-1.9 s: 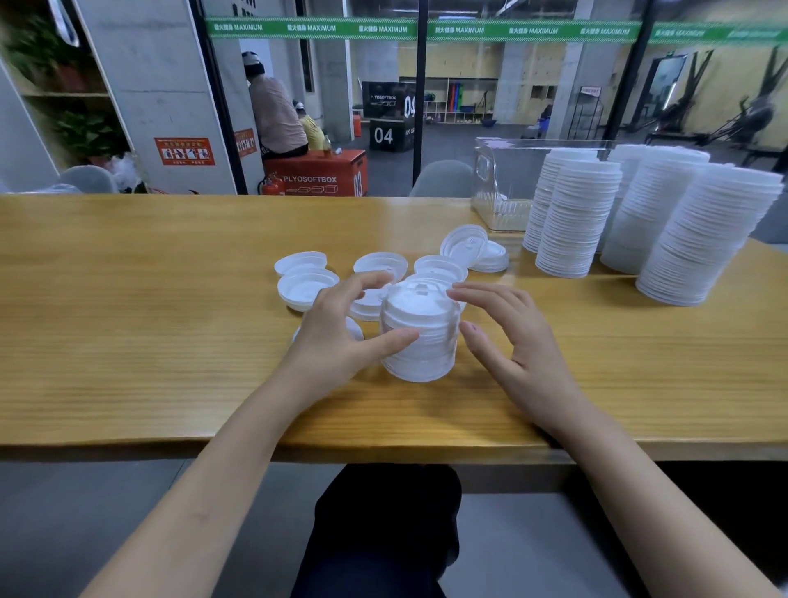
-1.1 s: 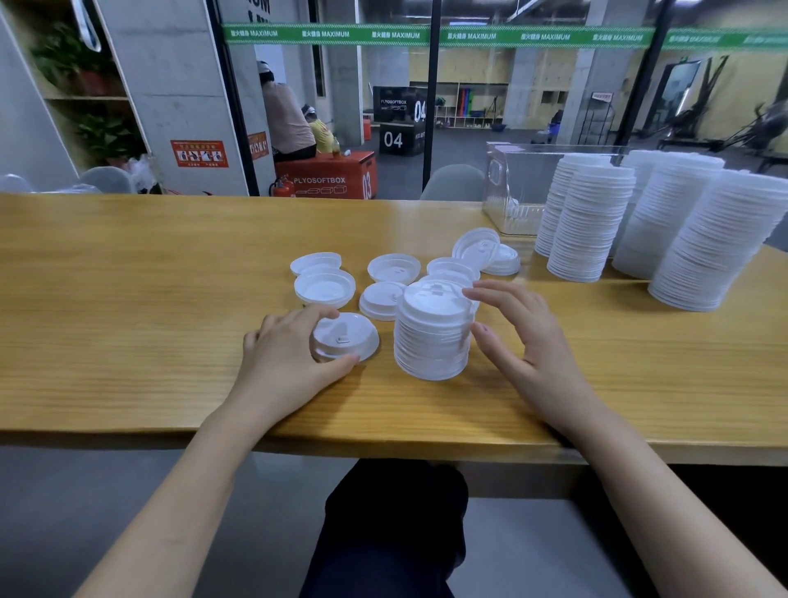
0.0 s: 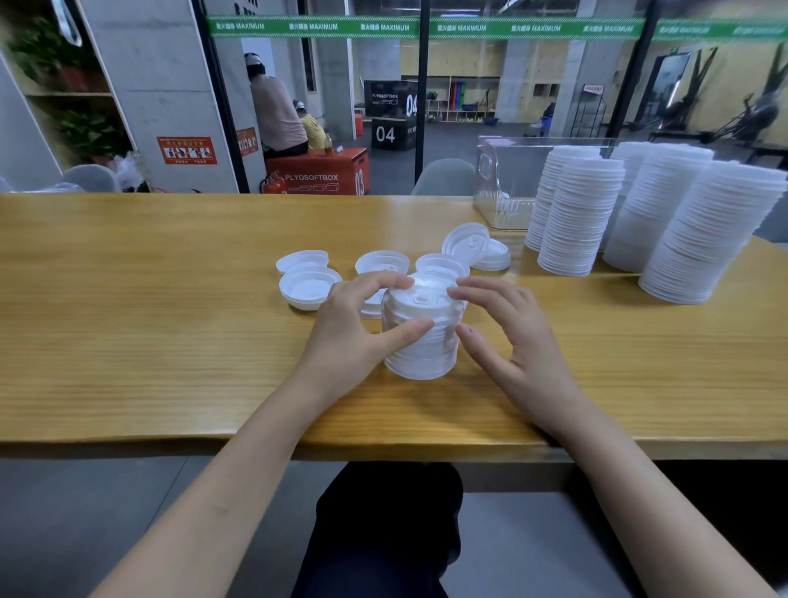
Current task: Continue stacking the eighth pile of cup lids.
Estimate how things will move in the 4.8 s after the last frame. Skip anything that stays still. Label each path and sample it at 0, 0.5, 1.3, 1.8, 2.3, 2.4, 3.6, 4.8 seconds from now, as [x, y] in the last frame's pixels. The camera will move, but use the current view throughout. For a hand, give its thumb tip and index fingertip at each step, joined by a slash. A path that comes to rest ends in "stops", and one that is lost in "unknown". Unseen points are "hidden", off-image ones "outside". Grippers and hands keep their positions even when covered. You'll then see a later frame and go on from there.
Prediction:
stack of white cup lids: [421, 334] [421, 334] [421, 334] [421, 334] [421, 334] [421, 334] [375, 303] [367, 291]
white cup lid: [309, 287] [314, 287] [321, 306] [317, 307] [353, 267] [384, 264] [375, 264] [370, 261]
left hand: [428, 322]/[414, 283] [332, 294]/[320, 276] [295, 292]/[292, 277] [332, 330]/[311, 289] [366, 293]/[343, 255] [394, 294]/[375, 251] [378, 300]/[373, 256] [370, 292]/[361, 245]
right hand: [460, 322]/[449, 291] [460, 322]/[451, 285] [458, 324]/[450, 288] [457, 326]/[451, 285] [456, 327]/[454, 281] [456, 326]/[457, 280] [378, 338]/[398, 262] [466, 273]/[467, 273]

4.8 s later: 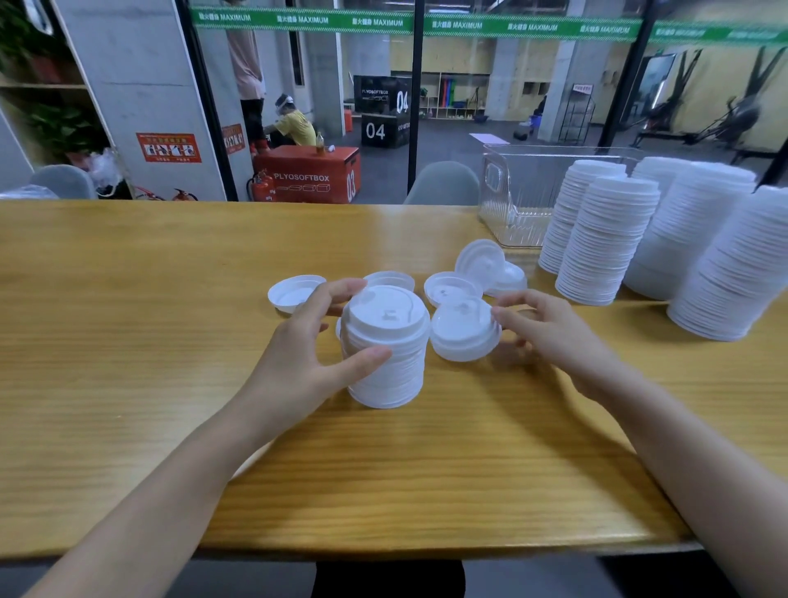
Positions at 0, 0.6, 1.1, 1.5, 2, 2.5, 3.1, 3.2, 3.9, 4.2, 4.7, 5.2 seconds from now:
white cup lid: [464, 323] [469, 320] [392, 296] [386, 305] [385, 305] [385, 305] hidden hidden hidden hidden hidden hidden
white cup lid: [464, 344] [464, 344] [464, 344] [464, 344] [462, 332] [469, 320] [383, 294] [382, 297] [385, 299] [385, 299] hidden hidden
white cup lid: hidden [460, 352] [460, 352] [460, 352] [460, 352] [460, 352] [460, 352] [460, 352] [465, 340] [467, 333] [388, 283] [385, 295]
left hand: [388, 354]/[373, 287] [382, 359]/[363, 286] [377, 360]/[348, 275] [366, 339]/[353, 285] [361, 334]/[359, 295] [360, 336]/[358, 297] [341, 318]/[341, 281] [341, 319]/[346, 286] [343, 323]/[349, 295] [342, 322]/[348, 296] [338, 319]/[339, 288] [345, 324]/[354, 288]
right hand: [489, 311]/[489, 310] [462, 348]/[465, 303] [401, 329]/[390, 285] [388, 345]/[378, 294] [465, 360]/[470, 310] [477, 335]/[477, 311] [408, 312]/[397, 288] [406, 319]/[398, 293] [464, 366]/[466, 317] [468, 353]/[468, 328] [410, 311]/[400, 280] [407, 329]/[389, 290]

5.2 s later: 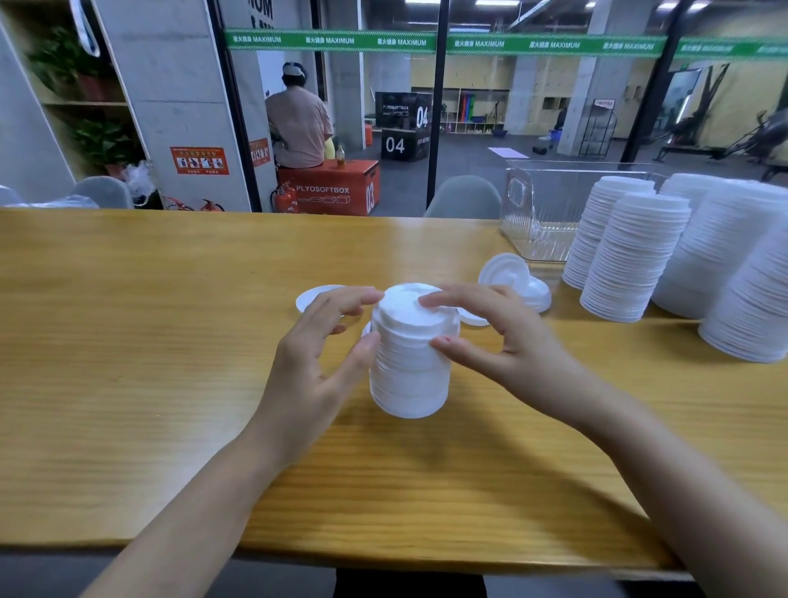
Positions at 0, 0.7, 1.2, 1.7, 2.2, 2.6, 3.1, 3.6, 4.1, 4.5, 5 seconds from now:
white cup lid: [474, 314] [477, 306] [496, 346] [497, 334] [418, 292] [417, 301] [419, 303] [419, 303] [419, 303] [419, 303] hidden
white cup lid: [504, 274] [504, 274] [504, 274] [504, 274] [504, 274] [504, 274] [498, 285] [488, 286] [488, 344] [486, 339] [419, 290]
right hand: [437, 340]/[419, 302] [487, 320]/[486, 318] [523, 335]/[524, 322] [493, 355]/[494, 329] [432, 324]/[421, 291] [431, 337]/[418, 297] [499, 299]/[499, 293] [488, 297]/[504, 275] [494, 353]/[503, 341] [488, 353]/[489, 324] [442, 318]/[424, 279]

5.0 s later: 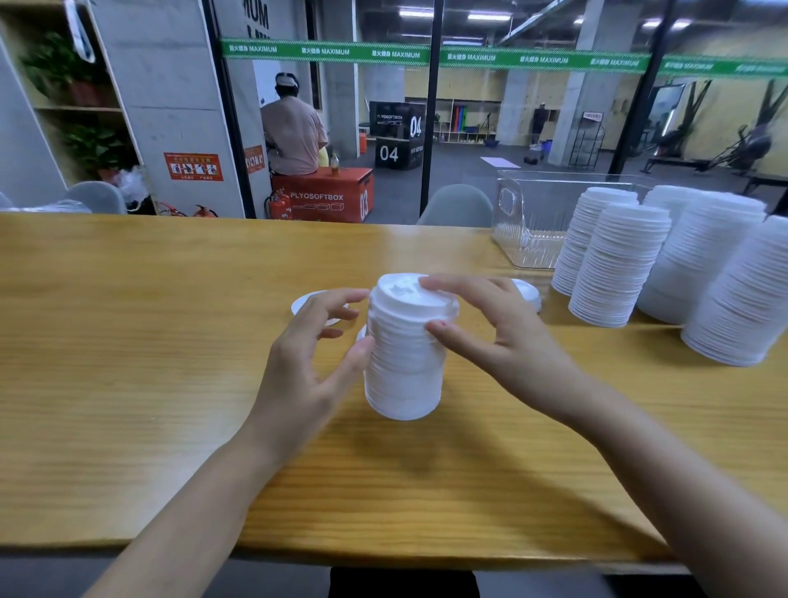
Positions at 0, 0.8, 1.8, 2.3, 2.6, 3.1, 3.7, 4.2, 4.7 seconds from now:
stack of white cup lids: [405, 353] [405, 353] [405, 353] [405, 353] [405, 353] [405, 353] [438, 339] [505, 320] [510, 314]
white cup lid: hidden hidden [368, 337] [368, 337] [368, 337] [368, 337] [368, 337] [396, 333] [392, 321]
white cup lid: [523, 295] [523, 295] [495, 282] [418, 278] [415, 287] [411, 288] [439, 283] [514, 272] [522, 263]
left hand: [371, 339]/[370, 297] [371, 337]/[380, 300] [371, 338]/[381, 301] [373, 339]/[365, 286] [374, 339]/[368, 290] [374, 339]/[373, 293] [365, 341]/[360, 305] [382, 352]/[369, 309] [395, 347]/[378, 310]
right hand: [435, 322]/[418, 284] [475, 281]/[483, 261] [486, 290]/[501, 274] [432, 311]/[415, 270] [432, 325]/[412, 276] [424, 374]/[443, 278] [437, 408]/[452, 329] [498, 379]/[525, 299] [537, 316]/[553, 263]

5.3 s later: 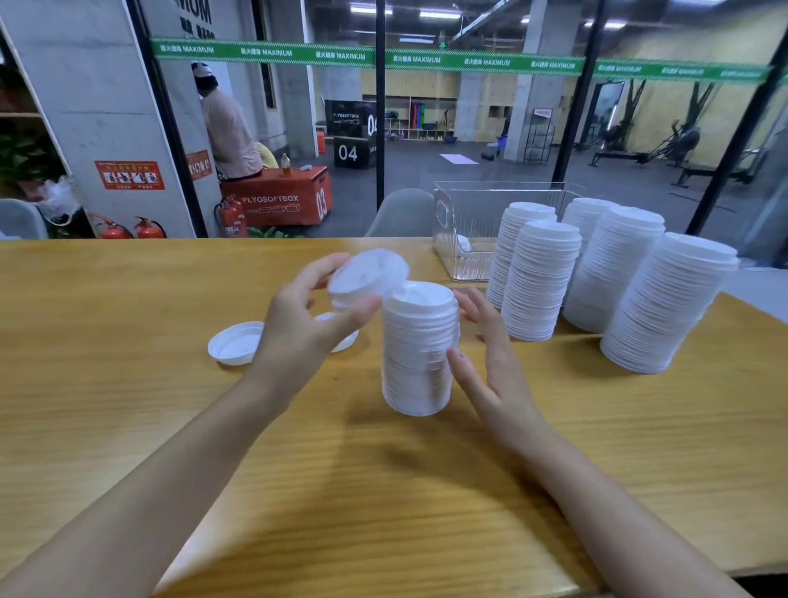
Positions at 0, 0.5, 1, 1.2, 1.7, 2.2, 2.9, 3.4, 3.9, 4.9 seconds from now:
white cup lid: [238, 343] [238, 343] [238, 343] [238, 343] [238, 343] [275, 326] [240, 342] [238, 355] [238, 355] [247, 354]
white cup lid: [335, 333] [335, 333] [335, 333] [335, 333] [335, 333] [335, 333] [331, 346] [337, 324] [430, 290] [431, 292]
white cup lid: [368, 279] [416, 290] [426, 294] [430, 296] [428, 296] [428, 296] [428, 296] [428, 296] hidden hidden
left hand: [376, 303]/[356, 256] [422, 302]/[412, 271] [442, 320]/[427, 267] [439, 327]/[426, 264] [346, 310]/[324, 273] [337, 348]/[324, 330] [313, 317]/[320, 320] [355, 339]/[333, 316] [439, 320]/[431, 278] [258, 366]/[240, 342]
right hand: [447, 341]/[463, 289] [460, 335]/[466, 288] [462, 339]/[461, 297] [467, 337]/[465, 297] [466, 343]/[470, 301] [461, 345]/[465, 304] [473, 338]/[478, 299] [473, 338]/[476, 298] [477, 335]/[481, 297] [468, 339]/[473, 300]

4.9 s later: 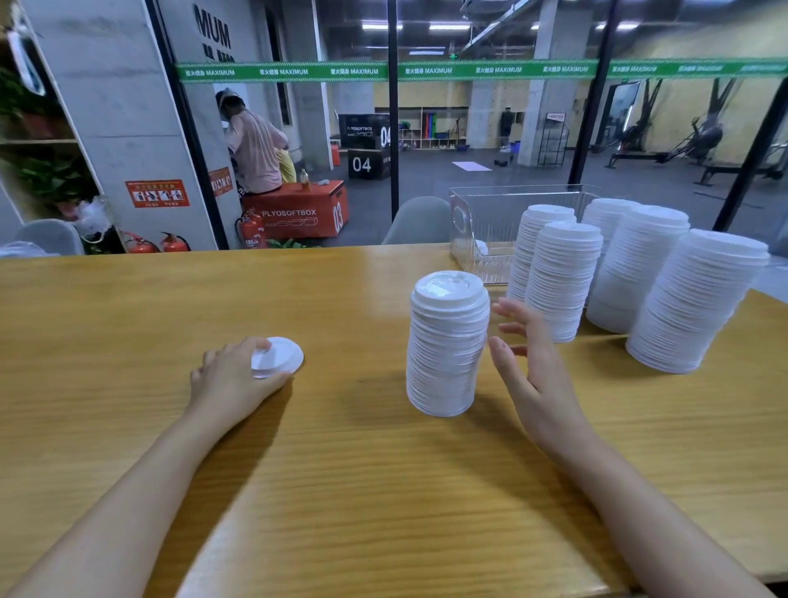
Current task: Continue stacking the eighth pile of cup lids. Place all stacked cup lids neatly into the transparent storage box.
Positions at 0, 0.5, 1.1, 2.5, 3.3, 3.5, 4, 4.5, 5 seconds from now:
stack of white cup lids: [446, 346] [446, 346] [446, 346] [446, 344] [460, 344] [520, 341] [612, 323] stops
white cup lid: [276, 358] [427, 277] [459, 283] [451, 289] [472, 291] [539, 287] [640, 274] stops
left hand: [286, 370]/[268, 347] [438, 294]/[426, 268] [465, 308]/[458, 274] [452, 307]/[435, 265] [451, 416]/[430, 346] [510, 409]/[486, 338] [583, 379]/[561, 322] [527, 378]/[512, 340] [428, 254]/[432, 254]
right hand: [493, 339]/[497, 301] [497, 338]/[502, 300] [499, 337]/[501, 298] [469, 319]/[473, 281] [455, 413]/[476, 338] [512, 410]/[535, 335] [589, 388]/[622, 324] [577, 411]/[584, 374] [450, 250]/[450, 241]

